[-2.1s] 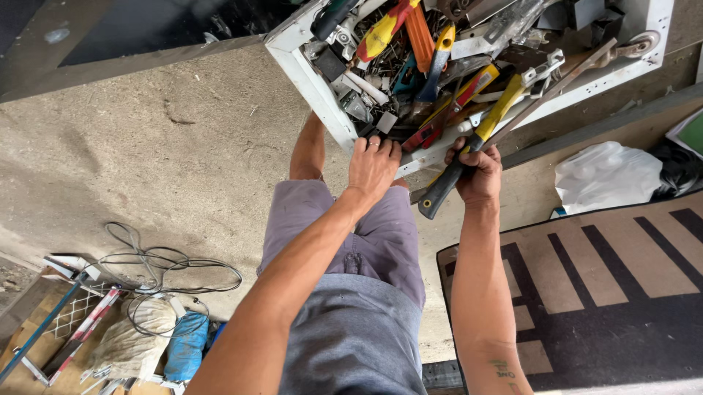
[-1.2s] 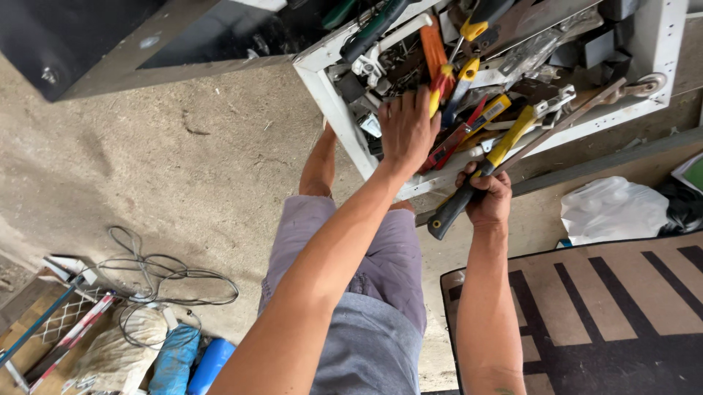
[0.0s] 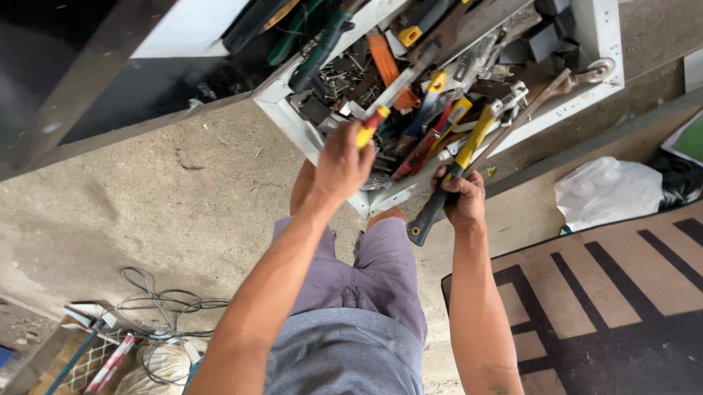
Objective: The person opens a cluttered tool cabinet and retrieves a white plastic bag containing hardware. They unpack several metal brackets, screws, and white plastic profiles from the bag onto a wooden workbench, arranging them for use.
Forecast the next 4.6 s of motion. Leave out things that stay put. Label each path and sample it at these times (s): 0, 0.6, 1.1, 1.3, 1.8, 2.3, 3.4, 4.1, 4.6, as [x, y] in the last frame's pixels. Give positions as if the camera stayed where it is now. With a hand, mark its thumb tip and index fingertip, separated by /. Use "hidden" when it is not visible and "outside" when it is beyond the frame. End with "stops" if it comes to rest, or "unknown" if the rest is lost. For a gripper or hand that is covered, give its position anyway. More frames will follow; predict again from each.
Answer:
yellow and black hammer: [461, 160] [469, 97] [489, 69] [492, 55] [489, 41] [498, 29] outside outside outside
long metal file with black and yellow handle: [500, 139] [509, 69] [538, 38] [548, 24] [545, 3] outside outside outside outside
red and yellow screwdriver: [375, 121] outside stops
orange plastic tool: [391, 70] [391, 70] [391, 70] [391, 70] outside outside outside hidden hidden
blue and yellow paintbrush: [427, 106] [427, 106] outside outside outside outside outside outside outside
flat yellow blade package: [453, 117] [453, 117] [453, 117] outside outside outside outside outside outside
left hand: [372, 142]/[361, 125] [371, 35]/[364, 3] outside [467, 23]/outside outside outside outside outside outside
right hand: [449, 187]/[449, 169] [456, 122]/[456, 101] [471, 98]/[475, 72] [473, 85]/[477, 63] [468, 69]/[474, 40] [479, 59]/[487, 24] [463, 29]/outside [456, 8]/outside [458, 13]/outside

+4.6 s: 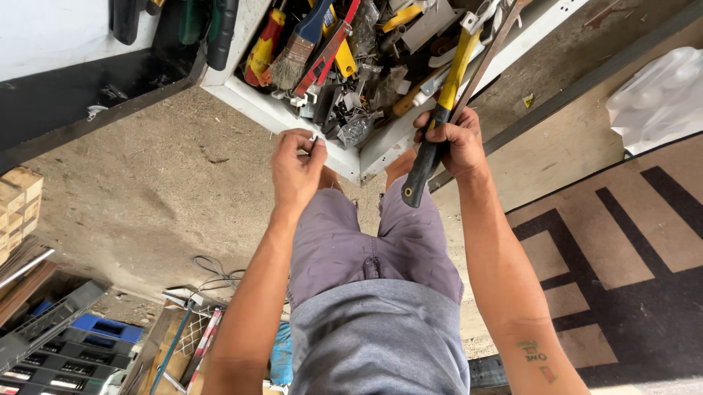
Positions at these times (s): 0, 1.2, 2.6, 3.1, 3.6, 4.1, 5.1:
yellow and black hammer: [443, 108] [454, 117] [448, 119] [469, 130] [486, 128] [489, 118] [484, 124]
long metal file with black and yellow handle: [476, 77] [487, 91] [482, 77] [497, 85] [514, 84] [520, 73] [511, 82]
left hand: [322, 141]/[313, 143] [342, 117]/[346, 124] unknown
right hand: [435, 136]/[429, 113] [443, 144]/[439, 120] [434, 148]/[430, 125] [452, 132]/[447, 129] [469, 128]/[464, 126] [473, 122]/[468, 119] [468, 127]/[464, 123]

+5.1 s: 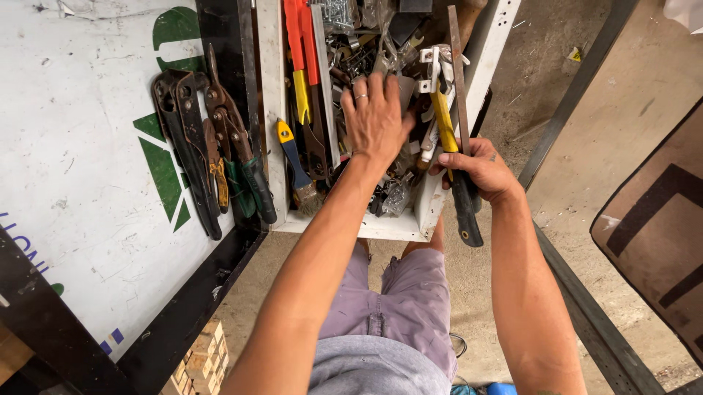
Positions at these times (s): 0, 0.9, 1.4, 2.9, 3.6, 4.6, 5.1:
yellow and black hammer: [451, 151] [456, 156] [469, 164] [349, 240] [370, 208] stops
long metal file with black and yellow handle: [461, 104] [466, 107] [481, 113] [338, 227] [347, 233] [399, 187] [362, 234]
clear bag of screws: [338, 13] [338, 13] [338, 13] [338, 13] [338, 13] [413, 33] [397, 44]
left hand: [408, 116]/[389, 84] [383, 112]/[384, 92] [390, 164]/[391, 157] [382, 113]/[388, 79] [388, 166]/[385, 157] [407, 109]/[405, 113] [419, 108]/[418, 113]
right hand: [441, 159]/[439, 155] [447, 164]/[444, 160] [458, 170]/[455, 165] [337, 269]/[360, 232] [399, 220]/[403, 205] [393, 225]/[407, 204] [384, 266]/[377, 241]

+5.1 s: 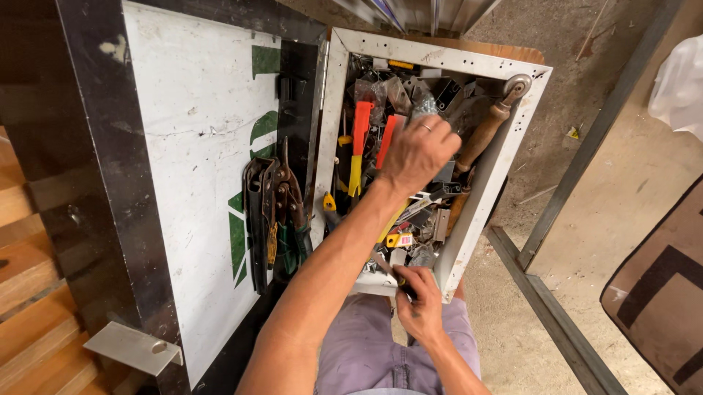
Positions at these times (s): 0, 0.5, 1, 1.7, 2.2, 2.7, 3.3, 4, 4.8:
long metal file with black and yellow handle: [384, 267] [427, 232] outside stops
clear bag of screws: [423, 106] [461, 121] [577, 271] stops
white plastic bag of hardware: [679, 86] [679, 86] [679, 86] [679, 86] [634, 132] [688, 215] outside hidden hidden
left hand: [446, 144]/[445, 149] [444, 146]/[444, 149] [430, 257]/[428, 241] [475, 254]/[471, 241] [619, 182]/[597, 150] [626, 206]/[637, 191] [647, 391]/[673, 361] unknown
right hand: [405, 292]/[400, 268] [415, 270]/[424, 246] [490, 266]/[494, 246] [656, 114]/[661, 117] [660, 199]/[648, 192] outside outside outside unknown

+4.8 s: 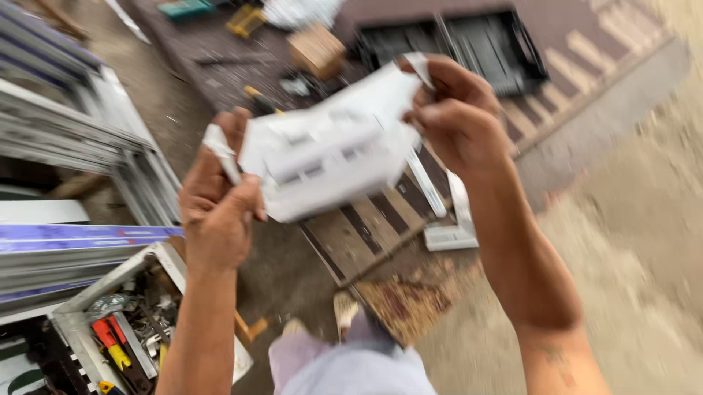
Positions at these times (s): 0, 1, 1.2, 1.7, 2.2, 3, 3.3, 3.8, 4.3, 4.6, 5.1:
white plastic bag of hardware: [324, 154] [291, 116] [256, 86] [236, 86] [250, 88] [247, 93] [250, 96] [244, 96] [233, 89] [228, 90] [237, 93]
long white cardboard box: [321, 148] [277, 107] [254, 83] [238, 100] [323, 147] [248, 100] [256, 105] [319, 168] [330, 149] [344, 145] [312, 143]
left hand: [250, 180]/[223, 122] [235, 182]/[202, 117] [240, 168]/[206, 101] [248, 189]/[213, 123] [218, 167]/[219, 129] [221, 163]/[229, 132] [213, 168]/[238, 143] [214, 157]/[216, 125] [244, 157]/[208, 104] [247, 162]/[216, 106] [252, 165]/[215, 101]
right hand: [429, 113]/[410, 64] [420, 87]/[424, 75] [369, 143]/[354, 122] [362, 184]/[339, 162] [359, 145]/[350, 120] [344, 173]/[333, 154] [324, 142]/[317, 134] [342, 171]/[354, 159] [348, 157]/[339, 135] [368, 155]/[358, 128] [332, 157]/[321, 130]

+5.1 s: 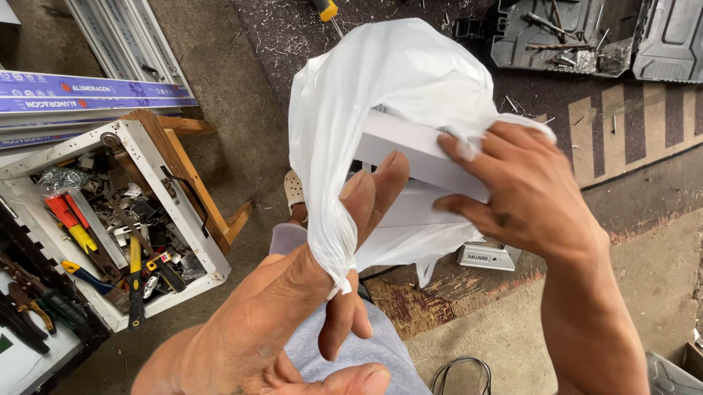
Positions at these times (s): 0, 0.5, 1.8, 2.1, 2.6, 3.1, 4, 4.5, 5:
white plastic bag of hardware: [395, 143] [402, 152] [434, 176] [426, 177] [408, 181] [406, 166] [395, 152] stops
long white cardboard box: [423, 154] [403, 154] [397, 134] [387, 137] [377, 134] [384, 124] [388, 120] stops
plastic-wrapped white and black latch: hidden hidden [593, 316] [595, 315] [570, 309] [505, 242] [524, 261] [512, 296] [460, 251]
left hand: [389, 369]/[352, 183] [364, 383]/[323, 176] [355, 320]/[351, 184] [341, 309]/[337, 181] [317, 301]/[310, 173] [329, 255]/[325, 164] [313, 361]/[264, 384] [431, 330]/[442, 295] [397, 288]/[396, 266]
right hand: [445, 198]/[448, 140] [428, 112]/[424, 105] [644, 340]/[698, 238] [699, 361]/[698, 240] [683, 345]/[657, 237] [573, 243]/[557, 215] [570, 263]/[584, 233] [560, 279]/[580, 252] [472, 252]/[470, 232]

